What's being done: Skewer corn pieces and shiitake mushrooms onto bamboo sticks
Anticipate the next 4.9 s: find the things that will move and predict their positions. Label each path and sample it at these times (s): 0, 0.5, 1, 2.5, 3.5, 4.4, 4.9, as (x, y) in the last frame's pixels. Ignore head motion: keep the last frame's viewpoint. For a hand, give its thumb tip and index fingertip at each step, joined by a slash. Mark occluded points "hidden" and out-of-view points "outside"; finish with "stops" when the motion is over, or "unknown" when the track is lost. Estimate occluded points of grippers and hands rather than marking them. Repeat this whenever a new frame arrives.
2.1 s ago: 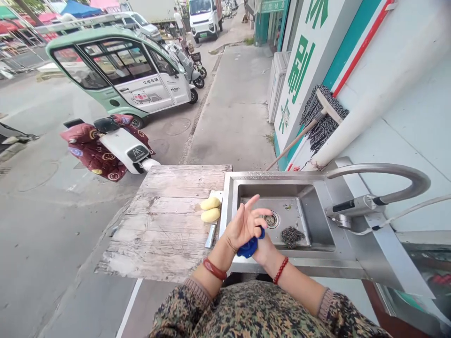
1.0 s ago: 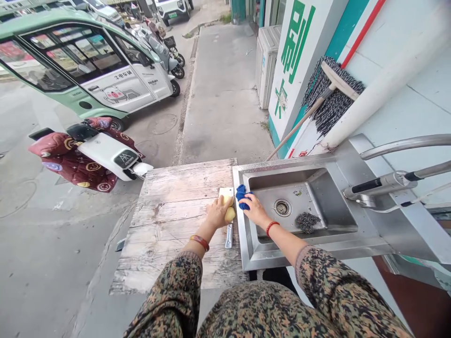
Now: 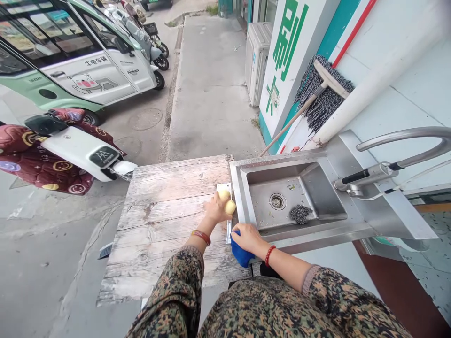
blue cloth: (241, 252) (231, 253) (225, 250) (220, 234) (365, 254) outside hidden
pair of peeled potatoes: (227, 201) (190, 225) (171, 261) (204, 244) hidden hidden hidden
steel cleaver with metal handle: (225, 207) (222, 207) (215, 208) (211, 207) (336, 207) outside hidden
left hand: (230, 217)/(229, 201) (187, 230)/(190, 216) (163, 271)/(172, 248) (200, 247)/(202, 233) unknown
right hand: (233, 233)/(235, 233) (222, 234)/(223, 232) (210, 235)/(212, 228) (214, 230)/(215, 230) (361, 279)/(359, 243) outside unknown

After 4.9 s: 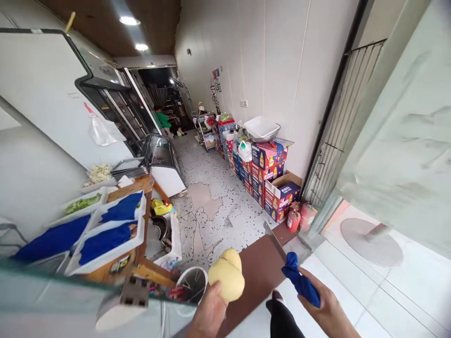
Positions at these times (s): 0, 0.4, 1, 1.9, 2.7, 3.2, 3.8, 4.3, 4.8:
blue cloth: (300, 279) (254, 181) (221, 146) (199, 127) (189, 119) (185, 117) (182, 114) (184, 114) hidden
pair of peeled potatoes: (227, 275) (208, 187) (199, 147) hidden hidden (176, 117) (175, 116) (175, 112) (175, 112)
steel cleaver with metal handle: (276, 244) (243, 173) (215, 141) (195, 125) (186, 118) (184, 116) (181, 113) (184, 114) hidden
right hand: (300, 292)/(294, 268) (255, 186)/(252, 180) (222, 147)/(221, 145) (201, 128)/(199, 126) (190, 120)/(189, 119) (185, 117)/(186, 117) (181, 114)/(182, 115) (183, 114)/(185, 115) unknown

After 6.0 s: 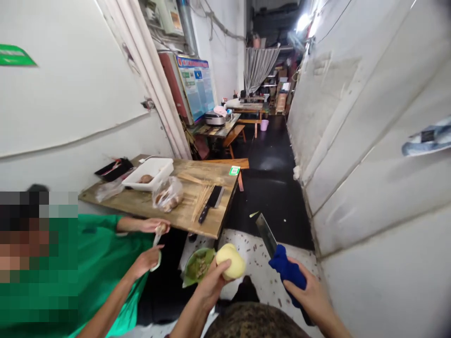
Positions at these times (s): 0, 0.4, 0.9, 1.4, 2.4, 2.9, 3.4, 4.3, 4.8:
blue cloth: hidden (276, 187) (254, 157) (228, 150) (216, 156) (216, 168) (221, 167) (224, 165) (229, 142)
pair of peeled potatoes: (230, 261) (235, 177) (220, 156) (192, 148) (200, 162) (201, 163) (199, 158) (204, 158) (204, 158)
steel cleaver with metal handle: hidden (264, 174) (242, 153) (218, 149) (207, 156) (209, 166) (212, 164) (215, 162) (220, 145)
left hand: (230, 256)/(230, 246) (235, 180)/(232, 183) (221, 160)/(217, 165) (194, 152)/(189, 156) (203, 173)/(201, 170) (204, 175)/(202, 170) (205, 167)/(203, 167) (219, 164)/(223, 167) (220, 145)/(223, 151)

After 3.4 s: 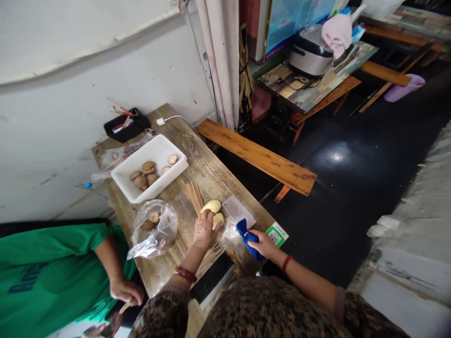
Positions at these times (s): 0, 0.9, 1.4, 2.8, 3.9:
blue cloth: (248, 239) (255, 248) (298, 221) (434, 235) (378, 256)
pair of peeled potatoes: (214, 213) (222, 217) stops
steel cleaver with metal handle: (238, 212) (245, 216) (272, 210) (401, 247) (391, 204)
left hand: (220, 224)/(218, 217) (247, 235)/(253, 240) (270, 226)/(269, 233) (359, 247)/(377, 243) (396, 247)/(382, 237)
right hand: (249, 242)/(245, 236) (253, 245)/(249, 242) (307, 218)/(296, 213) outside (389, 243)/(361, 229)

